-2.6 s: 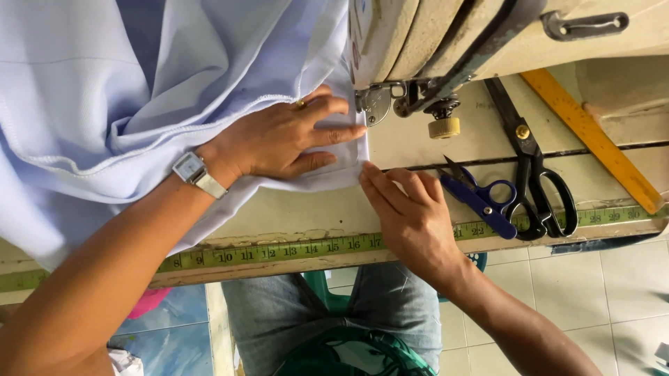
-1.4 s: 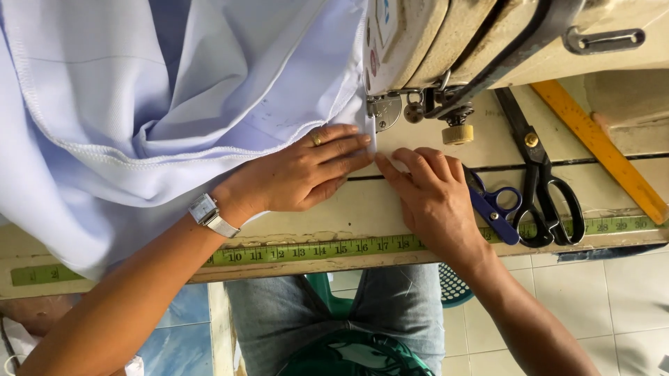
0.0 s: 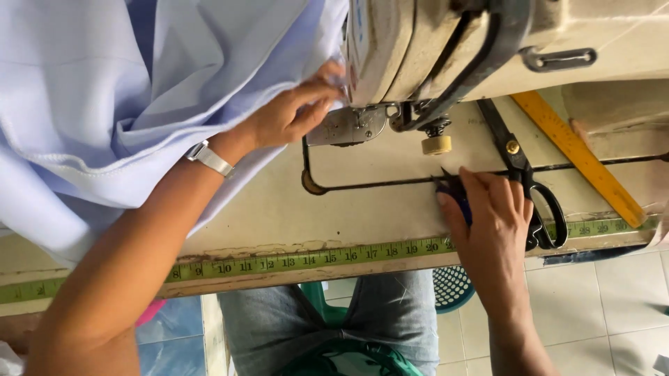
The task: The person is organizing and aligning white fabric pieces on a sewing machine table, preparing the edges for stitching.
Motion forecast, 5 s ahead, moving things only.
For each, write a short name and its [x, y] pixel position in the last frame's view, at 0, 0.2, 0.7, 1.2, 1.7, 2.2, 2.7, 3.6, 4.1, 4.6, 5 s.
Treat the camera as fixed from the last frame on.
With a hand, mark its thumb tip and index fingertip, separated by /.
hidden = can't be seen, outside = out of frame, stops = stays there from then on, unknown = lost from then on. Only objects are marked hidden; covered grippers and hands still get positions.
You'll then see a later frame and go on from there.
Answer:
pale lavender-white fabric garment: [146, 110] [130, 102] [58, 146] [53, 187] [87, 226] [107, 267] [178, 273] [176, 240] [181, 237] [179, 227] [188, 213]
blue thread snips: [456, 196] [446, 202] [268, 239] [440, 274] outside outside outside [512, 175] [504, 177] [498, 178] [483, 155]
left hand: [329, 107]/[350, 83] [336, 79]/[348, 55] [235, 162]/[221, 173] [305, 302]/[319, 271] [219, 182]/[183, 104] [220, 144]/[209, 71] [336, 155]/[333, 153] [340, 212]/[327, 187] [363, 216]/[355, 205] [381, 198]/[404, 168] [376, 186]/[407, 186]
right hand: [440, 199]/[463, 169] [427, 206]/[445, 179] [286, 174]/[310, 166] [417, 224]/[438, 191] outside outside/[315, 373] [375, 149]/[391, 125] [466, 155]/[464, 141] [455, 137]/[470, 110] [398, 188]/[405, 186] [456, 168]/[486, 146]

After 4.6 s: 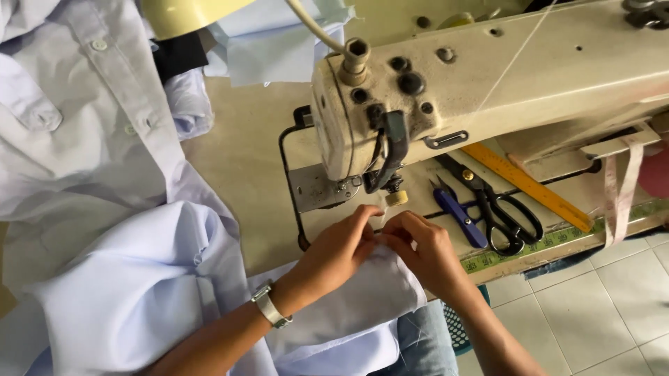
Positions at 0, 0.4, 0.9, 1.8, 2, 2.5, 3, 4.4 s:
pale lavender-white fabric garment: [199, 303] [207, 289] [214, 291] [213, 296] [215, 297] [209, 304] [207, 307] [209, 302]
blue thread snips: [458, 213] [441, 197] [421, 244] [429, 223] [470, 236] [470, 236] [442, 252] [428, 224]
left hand: [368, 246]/[381, 218] [361, 238]/[386, 232] [363, 247]/[389, 214] [361, 244]/[393, 217] [362, 246]/[398, 223] [356, 255]/[388, 238] [346, 254]/[381, 228] [344, 245]/[380, 227]
right hand: [381, 236]/[386, 232] [424, 211]/[443, 189] [409, 252]/[411, 220] [416, 226]/[422, 198] [389, 225]/[385, 218] [443, 207]/[442, 204] [423, 256]/[436, 231] [423, 194]/[426, 179]

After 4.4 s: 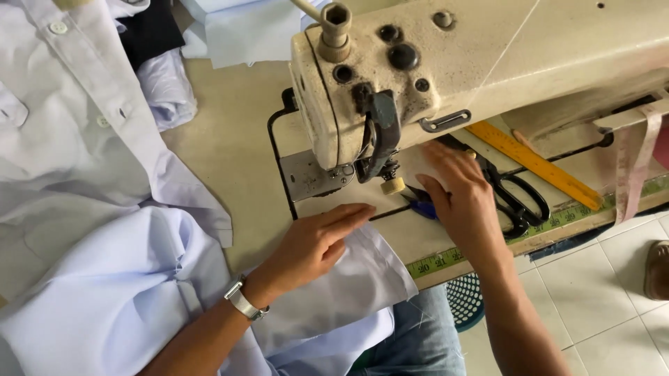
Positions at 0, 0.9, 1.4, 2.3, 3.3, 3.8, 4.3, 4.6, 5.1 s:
pale lavender-white fabric garment: [199, 298] [194, 297] [199, 298] [172, 305] [168, 314] [173, 310] [169, 311] stops
blue thread snips: [425, 207] [391, 241] [467, 218] stops
left hand: [337, 233]/[374, 212] [337, 236]/[372, 203] [338, 234]/[375, 204] [317, 219]/[328, 221] [334, 221]/[329, 233] [331, 217]/[325, 208] [332, 215]/[331, 201] [333, 215]/[333, 202] [310, 241]/[324, 235]
right hand: [420, 175]/[422, 159] [377, 252]/[377, 221] [395, 207]/[402, 177] [351, 231]/[363, 221] [345, 246]/[352, 238] [376, 290]/[374, 279] [355, 252]/[346, 234] [341, 252]/[331, 233] [346, 248]/[332, 231]

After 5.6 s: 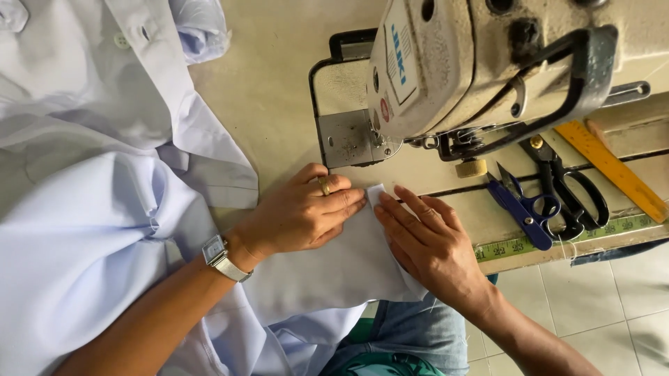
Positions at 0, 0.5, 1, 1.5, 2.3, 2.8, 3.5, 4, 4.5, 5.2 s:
pale lavender-white fabric garment: [178, 261] [177, 255] [184, 237] [194, 190] [197, 182] [195, 183] [192, 190] [179, 241] [173, 307] [175, 278]
left hand: [349, 207]/[358, 205] [357, 203]/[368, 199] [367, 186]/[362, 183] [366, 145]/[362, 147] [367, 141]/[361, 144] [363, 143]/[372, 141] [361, 143]/[375, 146] [310, 180]/[333, 167] outside [403, 368]/[412, 339]
right hand: [390, 229]/[376, 209] [404, 221]/[389, 202] [393, 201]/[379, 179] [384, 155]/[371, 136] [391, 171]/[387, 156] [612, 177]/[595, 189] outside [425, 230]/[427, 197] [429, 316]/[421, 297] [421, 356]/[426, 334]

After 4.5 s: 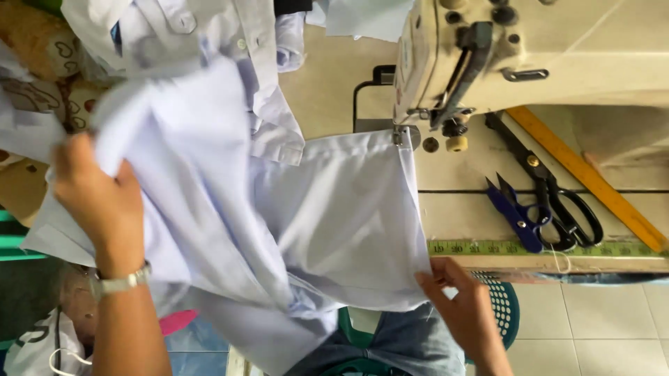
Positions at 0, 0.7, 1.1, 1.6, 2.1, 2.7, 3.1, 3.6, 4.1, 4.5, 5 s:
pale lavender-white fabric garment: [235, 209] [236, 202] [253, 202] [255, 199] [258, 194] [249, 178] [248, 181] [251, 179] [252, 182] [247, 180] [243, 184]
left hand: [117, 167]/[101, 144] [390, 277]/[400, 255] [419, 274]/[425, 256] [413, 273]/[411, 271] [409, 262]/[406, 257] [392, 195]/[408, 174] [392, 188]/[407, 171] [388, 187]/[402, 172] [388, 185]/[404, 164] [389, 188]/[406, 170] [387, 189]/[407, 170]
right hand: [423, 276]/[419, 264] [413, 321]/[421, 304] [453, 305]/[448, 287] [428, 297]/[410, 238] [420, 250]/[408, 237] [419, 251]/[406, 236] [418, 251]/[405, 236] [415, 254]/[404, 237] [414, 254]/[400, 237] [436, 178]/[417, 167] [417, 171]/[406, 162]

